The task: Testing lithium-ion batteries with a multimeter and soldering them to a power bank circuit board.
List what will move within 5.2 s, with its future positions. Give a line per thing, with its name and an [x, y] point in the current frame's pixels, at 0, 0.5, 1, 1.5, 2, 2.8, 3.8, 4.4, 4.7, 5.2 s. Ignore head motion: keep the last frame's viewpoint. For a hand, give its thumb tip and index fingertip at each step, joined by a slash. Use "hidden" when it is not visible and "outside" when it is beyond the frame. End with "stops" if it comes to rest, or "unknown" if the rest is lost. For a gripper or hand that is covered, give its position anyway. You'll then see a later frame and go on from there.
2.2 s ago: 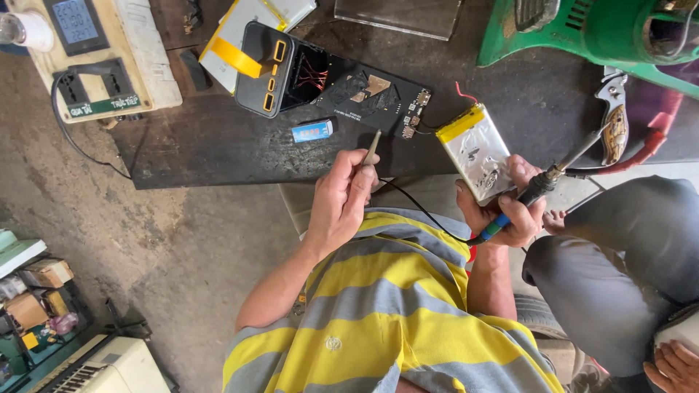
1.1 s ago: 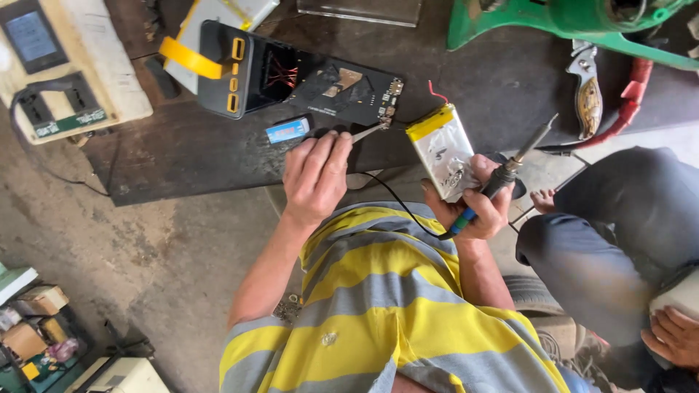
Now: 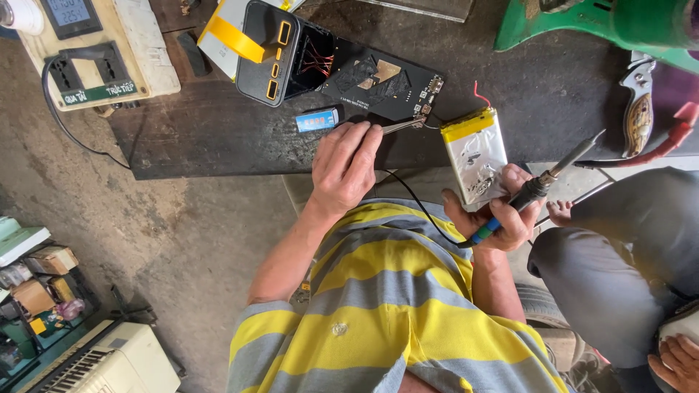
metal tweezers: [393, 128] [388, 128] [389, 119] [386, 119] [385, 119] [381, 120] stops
blue-handled soldering iron: [532, 191] [586, 171] [539, 72] [527, 77] [507, 72] [501, 78] [497, 78] [498, 81] stops
left hand: [374, 141]/[381, 127] [366, 134]/[376, 128] [373, 129]/[380, 122] [374, 125]/[376, 125] [372, 128]/[378, 124] [370, 125]/[373, 124] [366, 129]/[373, 124] [361, 135]/[374, 123] stops
right hand: [447, 186]/[496, 206] [581, 196]/[589, 181] [574, 62]/[574, 53] [544, 69]/[559, 52] [513, 52]/[532, 42] [509, 58]/[522, 71] [503, 60]/[528, 59] [504, 60]/[534, 57] [507, 61]/[535, 56] [507, 67]/[538, 60]

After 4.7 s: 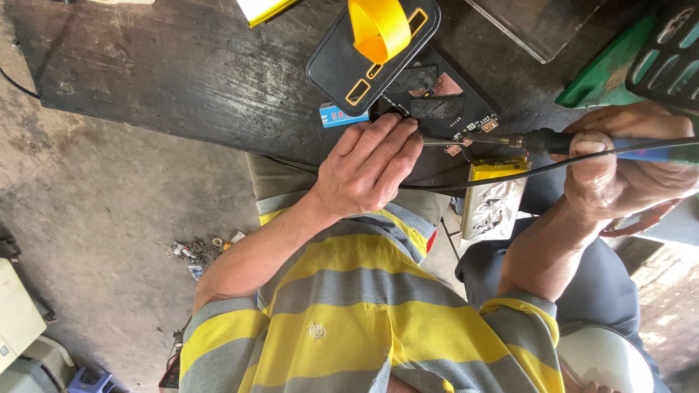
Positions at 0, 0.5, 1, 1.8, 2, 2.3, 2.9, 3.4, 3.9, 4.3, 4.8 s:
metal tweezers: [430, 141] [431, 143] [430, 143] [430, 141] [436, 140] [438, 140] [436, 143] [438, 142] [442, 144] [424, 158] [481, 148]
blue-handled soldering iron: [564, 143] [564, 146] [562, 147] [617, 239] [625, 240] [547, 251] [553, 228] [554, 226] [553, 223] [546, 220] [545, 226]
silver pouch battery with yellow tape and wires: [494, 200] [494, 200] [494, 200] [494, 200] [494, 200] [494, 200] [500, 189] [501, 187] [501, 189] [506, 188] [515, 194]
left hand: [408, 150]/[419, 140] [405, 152]/[420, 140] [403, 153]/[418, 140] [404, 152]/[419, 139] [411, 150]/[422, 137] [408, 153]/[428, 135] [407, 158]/[426, 137] [410, 155]/[428, 137] [413, 155]/[430, 139] [401, 173]/[417, 152] [450, 159]/[470, 136]
right hand: [589, 130]/[604, 130] [586, 136]/[604, 134] [581, 140]/[599, 136] [624, 288]/[649, 266] [602, 281]/[622, 270] [443, 235]/[503, 261] [467, 213]/[511, 237] [470, 210]/[510, 232] [473, 210]/[513, 237] [476, 208]/[508, 237] [478, 211]/[511, 240]

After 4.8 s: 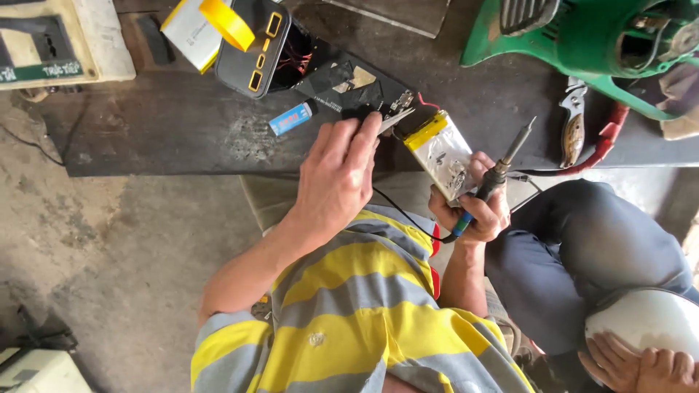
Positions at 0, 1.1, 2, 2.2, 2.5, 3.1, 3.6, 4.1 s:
metal tweezers: [391, 121] [389, 128] [375, 124] [373, 126] [359, 131] [354, 133] [349, 138] [350, 140]
blue-handled soldering iron: [491, 180] [495, 179] [489, 180] [485, 184] [485, 175] [477, 166] [525, 190] [484, 166]
silver pouch battery with yellow tape and wires: [443, 155] [444, 156] [433, 159] [429, 159] [427, 162] stops
black power bank circuit board: [357, 87] [357, 87] [357, 87] [357, 87] [343, 100] [340, 101] stops
left hand: [372, 137]/[378, 113] [373, 138]/[381, 127] [359, 140]/[362, 131] [356, 142]/[358, 131] [345, 141]/[348, 137] [340, 140]/[340, 142] [336, 142]/[334, 145] [339, 143]/[336, 146]
right hand: [432, 184]/[466, 202] [434, 184]/[468, 202] [425, 187]/[463, 203] [423, 189]/[460, 205] [426, 189]/[464, 199] [421, 187]/[457, 191] [549, 211]/[545, 190] [484, 166]/[494, 158]

